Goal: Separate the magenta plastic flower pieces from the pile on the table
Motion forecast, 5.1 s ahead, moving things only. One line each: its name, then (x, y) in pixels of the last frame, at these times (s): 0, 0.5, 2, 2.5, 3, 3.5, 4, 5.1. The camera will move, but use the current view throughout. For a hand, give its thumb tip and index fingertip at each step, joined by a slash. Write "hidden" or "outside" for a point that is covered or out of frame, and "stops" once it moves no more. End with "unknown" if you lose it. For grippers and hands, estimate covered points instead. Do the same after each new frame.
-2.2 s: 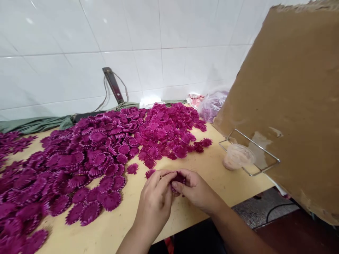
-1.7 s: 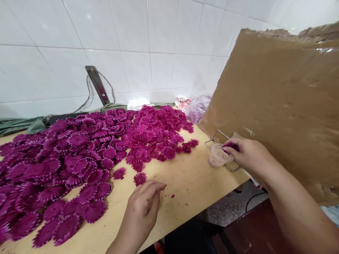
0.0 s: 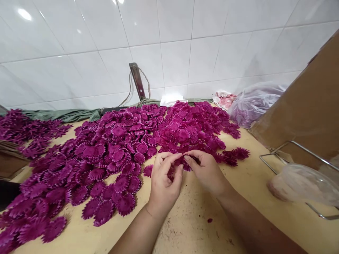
stack of magenta plastic flower pieces: (182, 162) (178, 167) (184, 162) (187, 164) (179, 165) (177, 172) (178, 166) (177, 164)
magenta plastic flower piece: hidden hidden hidden hidden hidden (162, 149) (165, 156) hidden
left hand: (179, 165)/(182, 155) (177, 163)/(179, 159) (165, 150)/(162, 161) (188, 162)/(192, 159) (172, 153)/(169, 156) (162, 147)/(160, 149) (175, 156)/(172, 150) (177, 161)/(174, 163)
right hand: (185, 156)/(180, 157) (178, 164)/(176, 167) (179, 162)/(178, 166) (183, 154)/(189, 166) (175, 164)/(178, 170) (176, 170)/(173, 175) (178, 165)/(173, 166) (178, 164)/(174, 166)

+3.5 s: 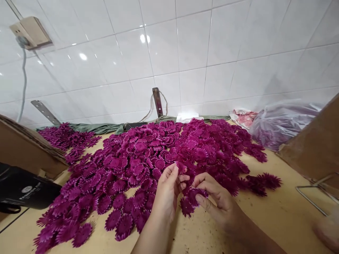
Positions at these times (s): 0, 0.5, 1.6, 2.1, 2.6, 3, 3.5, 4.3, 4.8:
stack of magenta plastic flower pieces: (198, 195) (197, 189) (196, 186) (206, 178) (203, 186) (200, 185) (204, 211) hidden hidden
stack of magenta plastic flower pieces: hidden hidden hidden hidden hidden hidden (160, 167) (184, 203) (185, 223)
magenta plastic flower piece: (181, 168) (184, 176) hidden hidden hidden hidden hidden hidden hidden
left hand: (182, 166)/(179, 168) (194, 177)/(190, 170) (197, 183)/(193, 184) (190, 177)/(187, 179) (204, 189)/(207, 178) (208, 193)/(204, 178) (165, 162)/(167, 170) (190, 206)/(187, 199) (193, 225)/(188, 229)
right hand: (197, 193)/(193, 197) (198, 188)/(192, 187) (198, 186)/(193, 187) (205, 177)/(201, 175) (202, 178)/(211, 192) (202, 178)/(205, 191) (196, 195)/(211, 212) (215, 165)/(218, 152) (183, 237)/(181, 224)

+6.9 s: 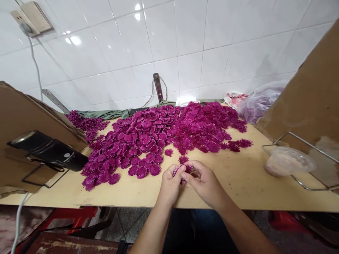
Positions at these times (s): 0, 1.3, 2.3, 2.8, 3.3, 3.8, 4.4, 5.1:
stack of magenta plastic flower pieces: (183, 174) (186, 162) (187, 157) (193, 159) (200, 176) (209, 162) (203, 162) (206, 170)
left hand: (188, 165)/(182, 176) (187, 155)/(186, 163) (190, 158)/(183, 164) (191, 159)/(187, 161) (164, 141)/(161, 146) (177, 145)/(177, 145) (197, 163)/(198, 156) (168, 137)/(166, 137)
right hand: (182, 173)/(180, 169) (190, 158)/(191, 161) (195, 153)/(195, 159) (193, 159)/(191, 164) (200, 174)/(200, 183) (206, 161)/(205, 167) (201, 160)/(197, 164) (206, 169)/(205, 175)

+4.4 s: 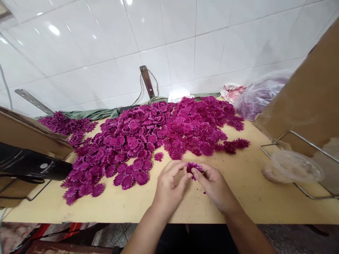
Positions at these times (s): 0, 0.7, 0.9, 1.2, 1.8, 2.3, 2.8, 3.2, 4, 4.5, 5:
stack of magenta plastic flower pieces: (194, 170) (198, 179) (203, 175) (202, 176) (192, 171) (202, 175) (195, 177) (197, 181) (198, 179) (203, 188) (208, 180)
magenta plastic flower piece: hidden hidden hidden hidden hidden hidden (189, 165) (162, 138) hidden hidden hidden
magenta plastic flower piece: hidden hidden hidden hidden hidden hidden hidden hidden (192, 168) (162, 137) hidden
left hand: (188, 172)/(189, 164) (156, 141)/(154, 140) (163, 151)/(162, 141) (202, 175)/(202, 174) (176, 150)/(175, 156) (176, 153)/(179, 150) (193, 163)/(191, 166) (163, 137)/(158, 132) (195, 167)/(193, 173) (158, 136)/(151, 132) (205, 181)/(206, 178)
right hand: (191, 169)/(188, 172) (197, 178)/(196, 185) (199, 171)/(203, 181) (199, 166)/(203, 181) (195, 173)/(199, 185) (199, 169)/(203, 181) (196, 173)/(199, 184) (199, 184)/(199, 190) (197, 178)/(199, 185) (202, 191)/(201, 195) (208, 174)/(206, 184)

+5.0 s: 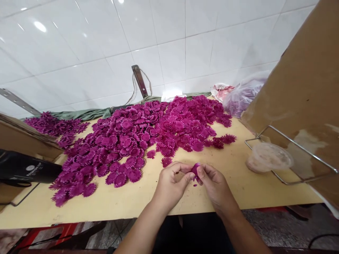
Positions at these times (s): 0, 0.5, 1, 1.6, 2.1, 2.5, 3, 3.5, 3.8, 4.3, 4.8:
stack of magenta plastic flower pieces: (197, 173) (188, 185) (170, 169) (176, 173) (173, 174) (170, 173) (162, 173) (160, 164) (164, 165) (170, 165) hidden
left hand: (194, 174)/(195, 171) (158, 146)/(156, 153) (166, 160)/(171, 165) (179, 167)/(174, 176) (177, 166)/(176, 173) (169, 164)/(173, 175) (163, 160)/(168, 170) (161, 157)/(161, 154) (171, 165)/(170, 158) (169, 158)/(169, 171) (160, 147)/(163, 147)
right hand: (195, 166)/(195, 176) (190, 183)/(196, 196) (175, 161)/(173, 157) (174, 179)/(172, 170) (175, 173)/(171, 167) (174, 176)/(170, 166) (170, 183)/(170, 191) (195, 144)/(202, 135) (177, 166)/(175, 159) (165, 169)/(164, 163) (199, 137)/(201, 143)

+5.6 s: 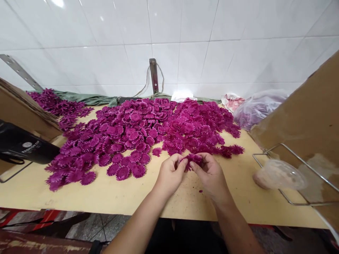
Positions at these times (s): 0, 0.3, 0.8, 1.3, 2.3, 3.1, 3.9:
stack of magenta plastic flower pieces: (194, 161) (199, 159) (230, 149) (208, 166) (186, 164) (181, 167) (176, 172)
magenta plastic flower piece: (185, 162) (184, 165) (159, 165) hidden hidden hidden hidden
left hand: (189, 159)/(187, 167) (186, 161)/(183, 169) (162, 156)/(160, 165) (169, 143)/(173, 140) (188, 159)/(184, 168) (184, 159)/(180, 168) (179, 158)/(176, 172)
right hand: (189, 162)/(192, 158) (195, 157)/(195, 159) (220, 143)/(219, 149) (202, 162)/(201, 167) (187, 167)/(189, 167) (180, 168)/(180, 166) (177, 168)/(176, 172)

